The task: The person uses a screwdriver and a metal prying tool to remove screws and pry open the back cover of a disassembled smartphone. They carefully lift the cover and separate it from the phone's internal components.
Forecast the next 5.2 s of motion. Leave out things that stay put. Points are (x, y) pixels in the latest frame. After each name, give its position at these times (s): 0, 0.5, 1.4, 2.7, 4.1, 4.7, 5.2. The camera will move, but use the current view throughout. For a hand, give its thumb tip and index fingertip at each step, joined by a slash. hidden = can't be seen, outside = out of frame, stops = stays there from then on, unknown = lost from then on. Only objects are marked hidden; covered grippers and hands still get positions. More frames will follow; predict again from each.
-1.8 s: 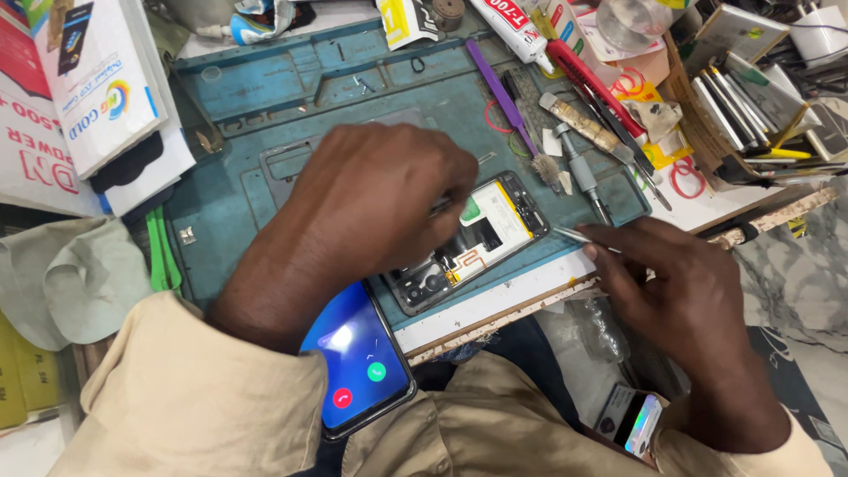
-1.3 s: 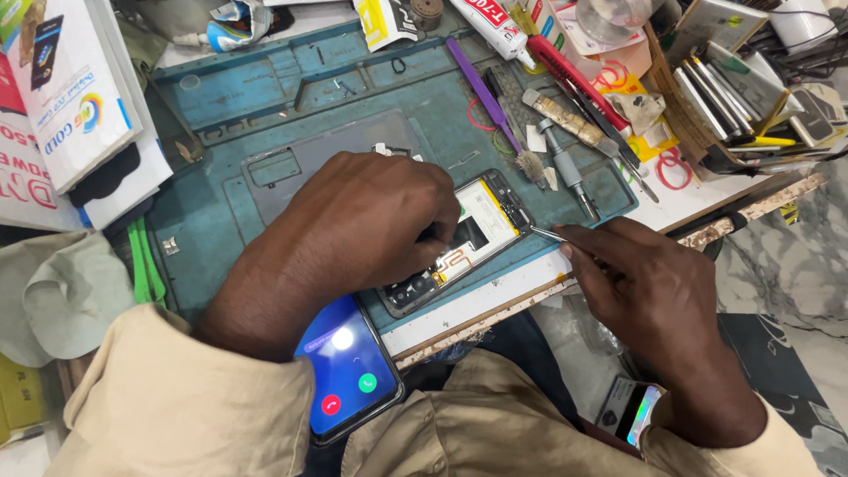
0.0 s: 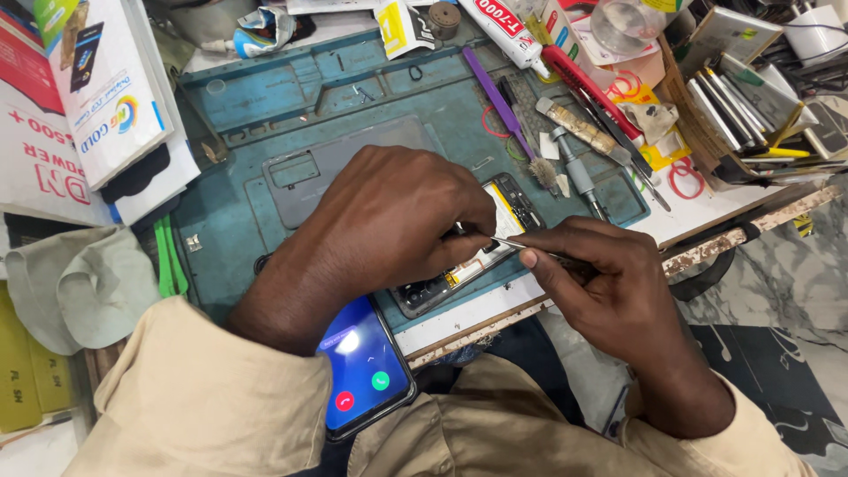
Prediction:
metal tweezers: (537, 252) (555, 236) (567, 223) (572, 221) (566, 223) (558, 223) (556, 217)
left hand: (477, 249)/(481, 233) (407, 170)/(403, 167) (406, 219)/(397, 188) (444, 296)/(455, 220) (446, 316)/(466, 219) stops
right hand: (526, 260)/(520, 240) (535, 241)/(528, 213) (561, 233)/(558, 214) (568, 227)/(563, 210) (590, 234)/(573, 216) (572, 225)/(566, 208) (571, 220)/(561, 209)

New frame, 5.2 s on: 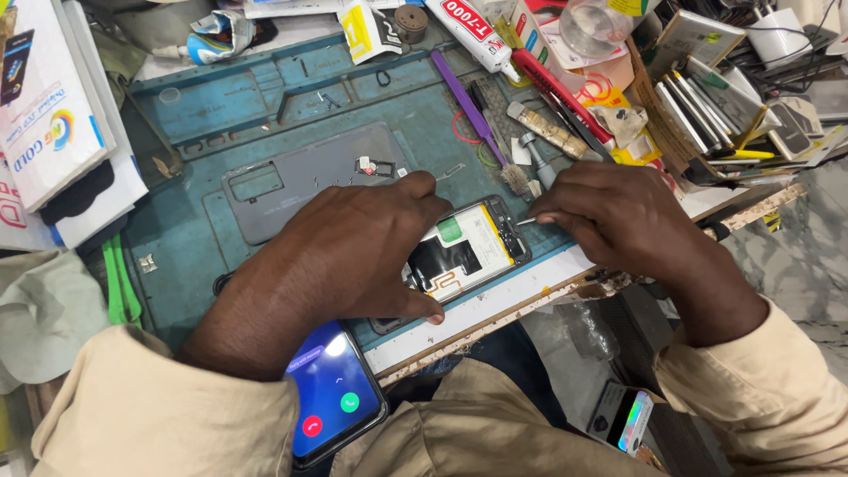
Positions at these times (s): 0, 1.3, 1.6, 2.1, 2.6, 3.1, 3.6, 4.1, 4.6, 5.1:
metal tweezers: (533, 220) (518, 217) (547, 215) (529, 221) (524, 223) (530, 219) (543, 215) (547, 215) (552, 221) (506, 225)
left hand: (429, 325)/(443, 221) (429, 324)/(439, 223) (428, 324)/(443, 223) (422, 327)/(441, 222) (422, 327)/(439, 219) (421, 325)/(441, 213) (421, 326)/(441, 214) (422, 328)/(439, 213) (420, 327)/(440, 210) (459, 256)/(451, 219)
right hand: (547, 222)/(538, 212) (536, 226)/(525, 211) (544, 233)/(532, 215) (541, 236)/(531, 216) (549, 229)/(527, 217) (542, 228)/(537, 213) (545, 230)/(541, 214) (541, 235)/(538, 214) (541, 241)/(544, 216) (499, 246)/(504, 221)

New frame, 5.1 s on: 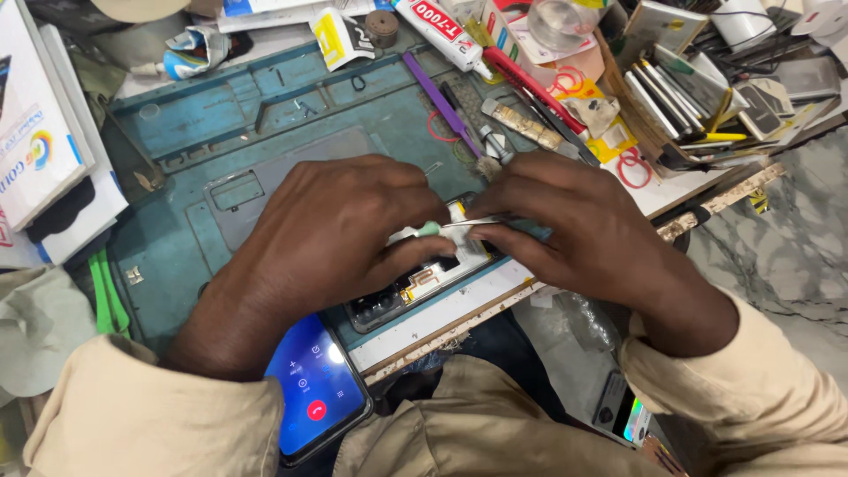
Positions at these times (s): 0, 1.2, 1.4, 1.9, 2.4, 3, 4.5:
metal tweezers: (488, 220) (609, 255) (597, 287) (552, 231) (553, 260) (536, 277) (539, 280)
left hand: (443, 252)/(434, 217) (470, 403)/(474, 364) (496, 369)/(482, 313) (489, 269)/(446, 205) (503, 276)/(441, 209) (501, 290)/(448, 224) (501, 290)/(449, 225)
right hand: (482, 240)/(486, 216) (626, 240)/(619, 216) (561, 254)/(574, 228) (508, 217)/(512, 188) (503, 237)/(509, 225) (497, 247)/(505, 236) (498, 248)/(506, 243)

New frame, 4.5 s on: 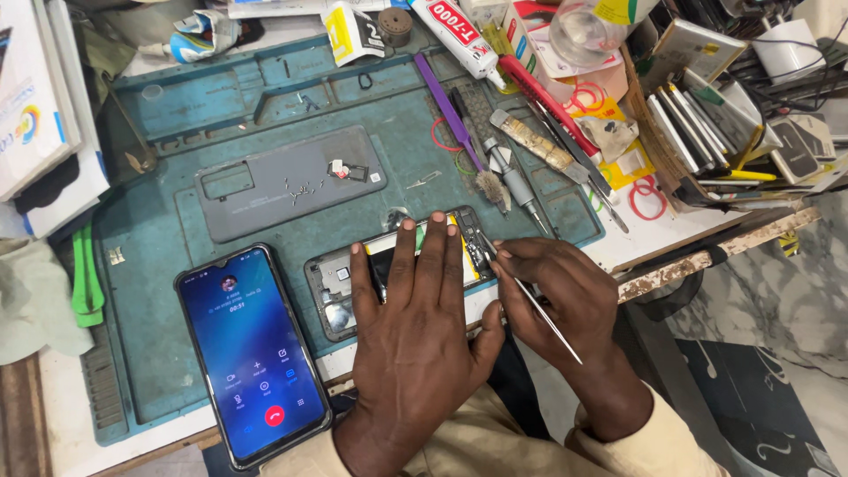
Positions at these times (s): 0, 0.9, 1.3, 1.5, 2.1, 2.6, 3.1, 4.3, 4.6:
metal tweezers: (535, 302) (537, 302) (538, 293) (565, 288) (550, 289) (548, 292) (580, 276) (581, 251) (573, 257)
right hand: (497, 264)/(505, 259) (501, 265)/(507, 258) (499, 258)/(508, 251) (511, 251)/(520, 241) (502, 255)/(514, 247) (506, 255)/(518, 251) (528, 269)/(535, 260) (531, 233)/(538, 225) (525, 230)/(533, 219)

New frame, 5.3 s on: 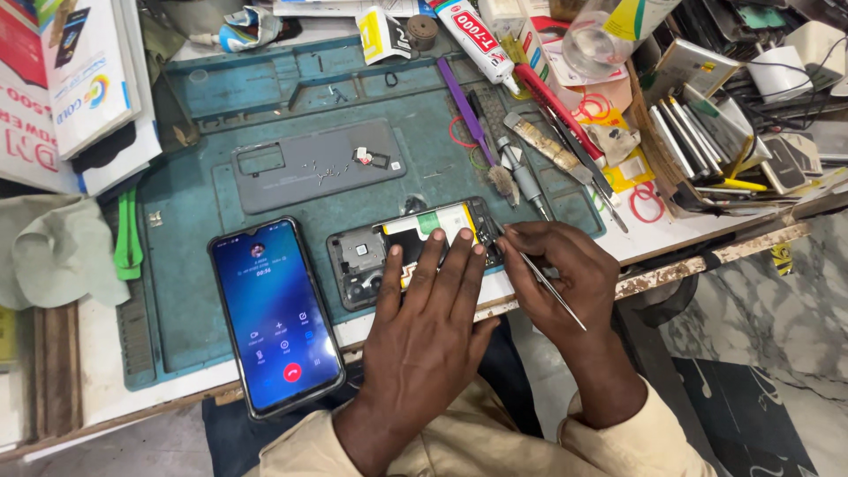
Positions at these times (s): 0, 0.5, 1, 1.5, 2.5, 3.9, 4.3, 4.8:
metal tweezers: (542, 277) (556, 246) (559, 246) (546, 263) (573, 231) (595, 218) (610, 295) (645, 311)
opened smartphone with exposed battery: (416, 252) (416, 252) (416, 252) (416, 252) (416, 252) (437, 246) (472, 258) (453, 264)
left hand: (493, 323)/(477, 248) (496, 324)/(478, 250) (501, 328)/(480, 254) (502, 333)/(481, 260) (503, 325)/(482, 253) (496, 305)/(498, 258) (515, 339)/(503, 269) (490, 321)/(488, 271)
right hand: (506, 244)/(515, 237) (507, 222)/(512, 213) (508, 222)/(513, 219) (501, 230)/(515, 227) (520, 212)/(522, 206) (519, 214)/(546, 202) (548, 269)/(568, 261) (590, 279)/(580, 249)

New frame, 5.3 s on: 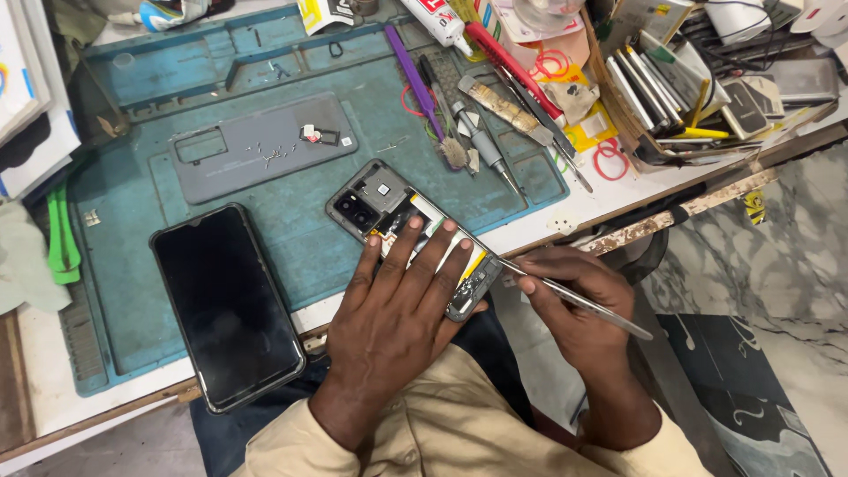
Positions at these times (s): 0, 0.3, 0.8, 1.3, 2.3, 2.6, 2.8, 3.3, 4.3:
metal tweezers: (572, 295) (573, 312) (577, 315) (556, 307) (583, 298) (583, 305) (583, 310) (575, 312) (579, 285)
right hand: (523, 282)/(526, 265) (521, 292)/(530, 277) (519, 288)/(530, 285) (502, 275)/(513, 270) (526, 277)/(533, 274) (522, 280)/(533, 280) (517, 286)/(529, 284) (509, 282)/(526, 282) (511, 273)/(524, 257)

